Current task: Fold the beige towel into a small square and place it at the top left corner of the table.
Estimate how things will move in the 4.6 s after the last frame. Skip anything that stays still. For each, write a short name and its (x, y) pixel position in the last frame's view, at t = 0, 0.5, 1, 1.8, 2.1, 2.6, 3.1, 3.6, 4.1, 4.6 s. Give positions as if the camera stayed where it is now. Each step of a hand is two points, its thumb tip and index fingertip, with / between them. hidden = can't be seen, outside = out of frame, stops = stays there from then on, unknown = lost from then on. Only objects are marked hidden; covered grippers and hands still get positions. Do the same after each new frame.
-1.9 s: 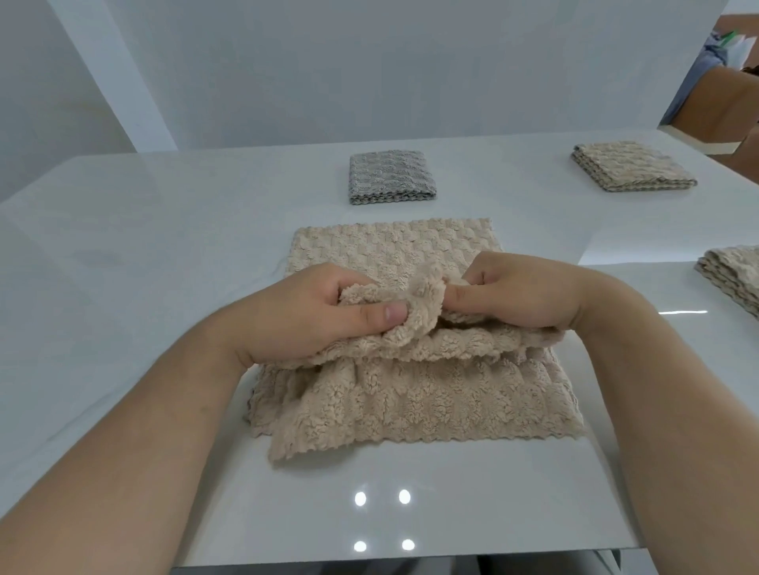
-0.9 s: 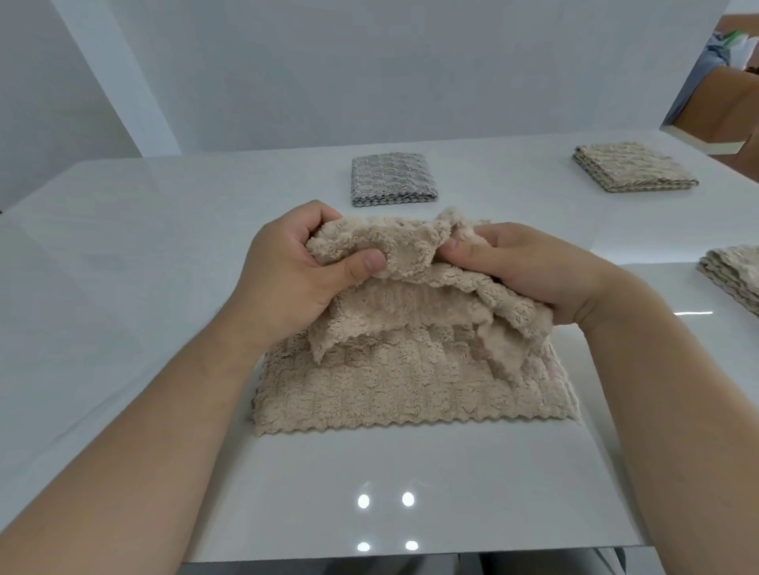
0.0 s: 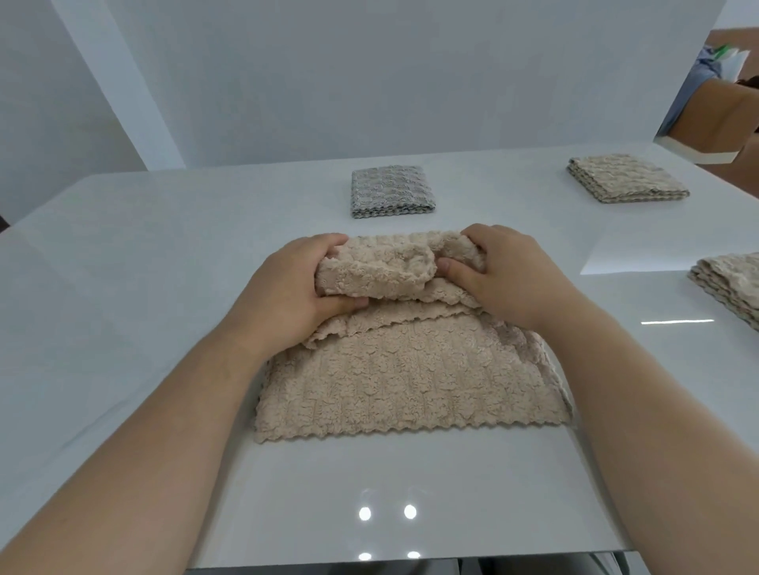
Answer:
beige textured towel: (397, 282) (392, 283) (402, 267) (393, 266) (397, 276) stops
left hand: (369, 304)/(349, 238) (319, 257)/(319, 246) (320, 226)/(304, 232) (322, 236)/(314, 242) (333, 261)/(314, 259) (332, 292)/(330, 284) (330, 321)/(328, 314) (347, 338)/(330, 318) (325, 346)/(314, 323) (324, 336)/(325, 326)
right hand: (438, 259)/(466, 262) (480, 238)/(474, 226) (487, 203)/(500, 203) (459, 232)/(461, 237) (486, 232)/(478, 223) (504, 236)/(495, 250) (479, 266)/(491, 274) (483, 273)/(488, 277) (499, 267)/(501, 268) (516, 278)/(513, 274)

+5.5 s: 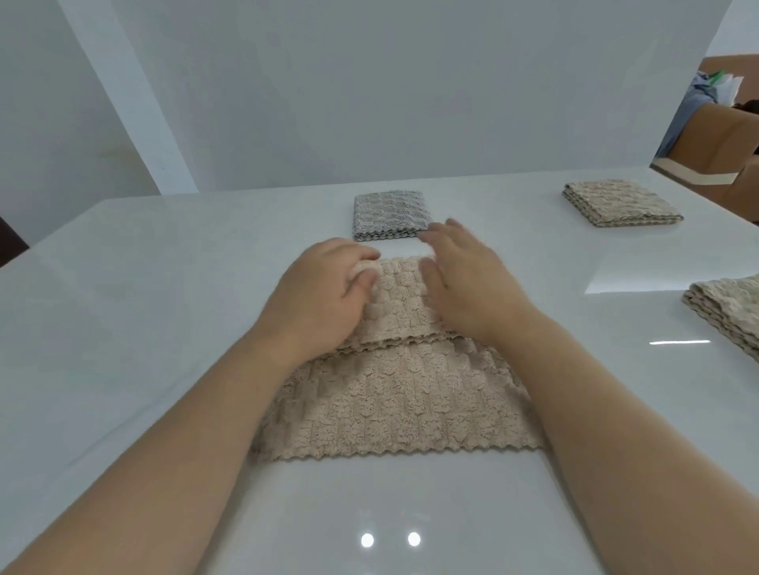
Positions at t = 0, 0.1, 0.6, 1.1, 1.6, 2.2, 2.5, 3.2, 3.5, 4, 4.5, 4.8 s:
beige textured towel: (397, 303) (397, 303) (397, 303) (397, 303) (397, 303) (394, 300) (392, 303) (396, 300) (398, 288) (400, 247) (400, 205) (398, 202)
left hand: (372, 264)/(377, 253) (389, 270)/(391, 250) (382, 293)/(361, 267) (353, 271)/(321, 248) (372, 290)/(352, 265) (317, 287)/(316, 287) (322, 279)/(309, 285) (328, 272)/(319, 268) (326, 257)/(316, 252) (342, 189)/(313, 175) (333, 169)/(322, 162) (334, 174)/(363, 178)
right hand: (428, 257)/(423, 232) (405, 271)/(403, 242) (418, 285)/(422, 257) (462, 260)/(471, 235) (426, 282)/(431, 258) (457, 275)/(462, 289) (452, 274)/(461, 274) (432, 264)/(457, 265) (442, 255)/(468, 245) (459, 225)/(471, 202) (471, 181)/(449, 196) (479, 197)/(431, 193)

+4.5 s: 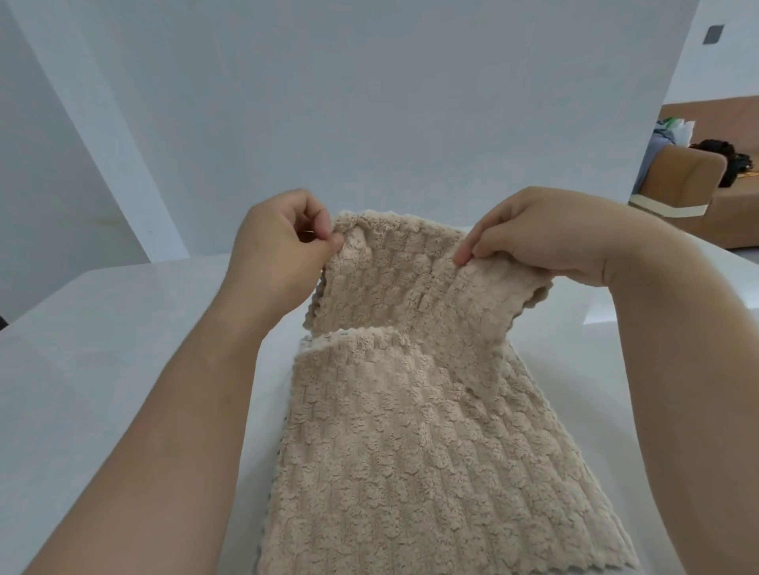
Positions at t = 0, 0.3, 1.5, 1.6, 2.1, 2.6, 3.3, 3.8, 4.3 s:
beige textured towel: (417, 288) (416, 286) (410, 304) (411, 304) (381, 295) (383, 301) (406, 311) (431, 286) (398, 296)
left hand: (335, 242)/(325, 238) (337, 249)/(369, 253) (439, 248)/(413, 246) (429, 254)/(410, 244) (359, 234)/(368, 222) (338, 243)/(330, 215) (396, 237)/(370, 207) (412, 242)/(399, 261) (390, 240)/(366, 267)
right hand: (482, 249)/(462, 265) (493, 265)/(442, 263) (429, 256)/(453, 275) (427, 258)/(453, 274) (426, 272)/(442, 281) (409, 252)/(465, 272) (407, 253)/(417, 258) (438, 221)/(437, 226) (409, 237)/(428, 237)

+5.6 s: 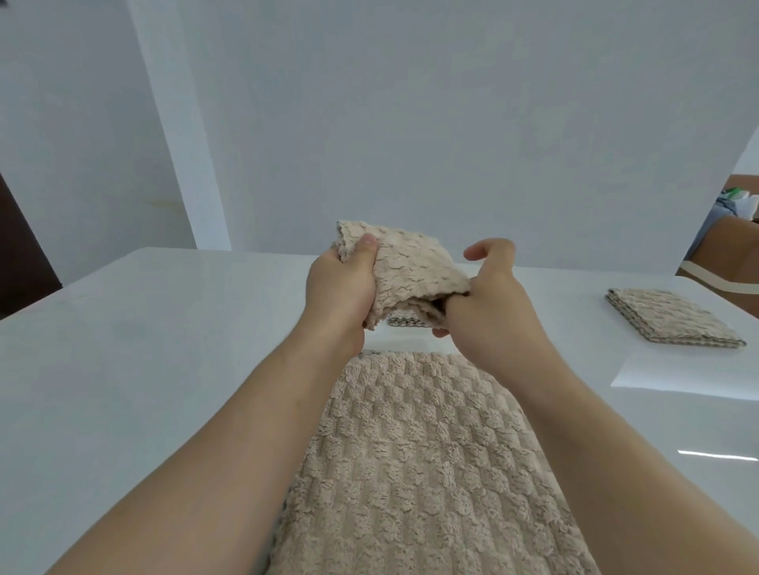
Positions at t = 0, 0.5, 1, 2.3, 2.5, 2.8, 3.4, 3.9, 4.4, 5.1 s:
beige textured towel: (403, 270) (416, 257) (418, 273) (411, 257) (443, 271) (450, 271) (435, 306) (443, 321) (456, 317) (430, 306)
left hand: (369, 233)/(375, 248) (371, 230)/(374, 253) (377, 242)/(383, 255) (374, 212)/(378, 225) (418, 217)/(410, 234) (421, 223)/(413, 238) (369, 230)/(378, 254) (389, 236)/(387, 263) (410, 257)/(414, 287) (379, 250)/(376, 275)
right hand: (459, 297)/(466, 257) (502, 277)/(479, 256) (501, 292)/(464, 252) (458, 279)/(432, 272) (488, 237)/(451, 284) (495, 228)/(463, 272) (465, 245)/(471, 290) (490, 238)/(493, 281) (506, 236)/(506, 281) (484, 259)/(483, 282)

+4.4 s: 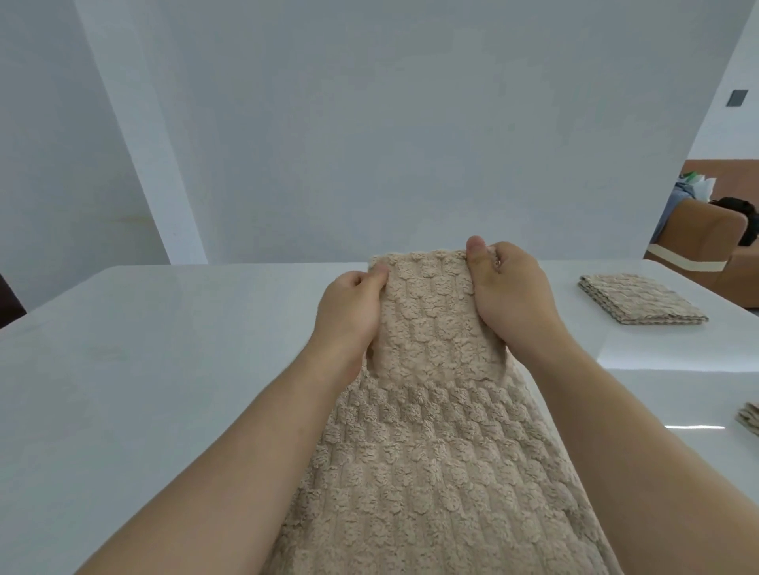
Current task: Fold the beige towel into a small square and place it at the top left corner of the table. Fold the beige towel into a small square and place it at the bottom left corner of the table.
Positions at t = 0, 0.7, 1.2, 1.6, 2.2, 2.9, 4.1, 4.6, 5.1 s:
beige textured towel: (433, 315) (406, 305) (421, 312) (307, 326) (148, 311) (158, 306) stops
left hand: (384, 258)/(390, 288) (353, 254)/(352, 279) (386, 274)/(367, 285) (275, 296)/(252, 284) (109, 303)/(136, 296) (125, 297)/(149, 288) (218, 292)/(243, 285) (331, 348)/(346, 350) (316, 352)/(318, 366)
right hand: (476, 232)/(479, 276) (456, 256)/(457, 278) (459, 263)/(463, 287) (339, 331)/(333, 292) (168, 321)/(174, 289) (177, 312)/(189, 305) (264, 258)/(273, 261) (478, 335)/(471, 330) (535, 363)/(527, 369)

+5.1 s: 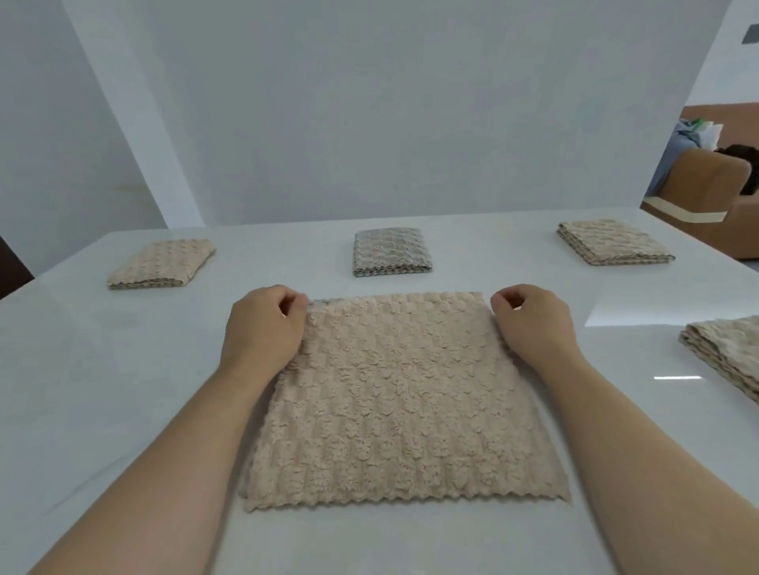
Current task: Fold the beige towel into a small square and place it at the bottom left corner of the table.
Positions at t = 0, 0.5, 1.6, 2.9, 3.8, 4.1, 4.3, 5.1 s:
beige textured towel: (403, 389) (399, 388) (407, 397) (411, 394) (411, 334) (411, 329) (413, 330) (406, 326)
left hand: (299, 292)/(302, 305) (316, 307)/(320, 290) (314, 315)/(339, 318) (391, 359)/(389, 342) (360, 338)/(356, 282) (337, 336)/(353, 284) (347, 340)/(350, 286) (330, 300)/(320, 292)
right hand: (500, 298)/(494, 304) (483, 304)/(484, 306) (484, 289)/(478, 289) (455, 321)/(478, 343) (456, 282)/(470, 268) (452, 287)/(457, 267) (448, 290)/(451, 274) (494, 288)/(484, 281)

